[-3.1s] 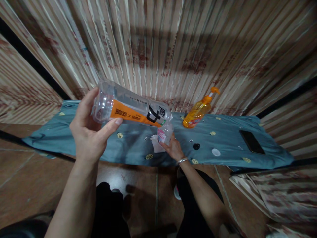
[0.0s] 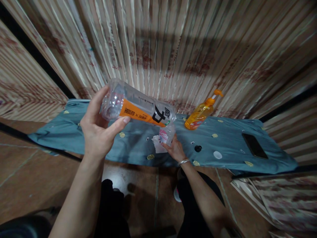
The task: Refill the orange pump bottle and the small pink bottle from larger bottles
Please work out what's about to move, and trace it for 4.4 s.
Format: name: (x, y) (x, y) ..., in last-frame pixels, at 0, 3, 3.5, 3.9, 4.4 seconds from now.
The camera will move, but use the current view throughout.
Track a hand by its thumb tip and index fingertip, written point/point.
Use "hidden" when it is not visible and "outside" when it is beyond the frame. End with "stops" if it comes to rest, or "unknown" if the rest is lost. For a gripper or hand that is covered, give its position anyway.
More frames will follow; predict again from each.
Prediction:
left hand: (131, 124)/(105, 88) (127, 117)/(113, 100) (133, 120)/(111, 101) (133, 118)/(111, 102) (133, 117)/(115, 103)

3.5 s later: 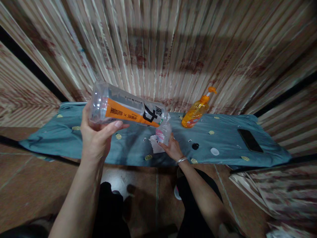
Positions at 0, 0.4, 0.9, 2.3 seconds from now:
left hand: (126, 122)/(102, 103) (126, 120)/(103, 104) (125, 119)/(106, 105) (132, 117)/(108, 99)

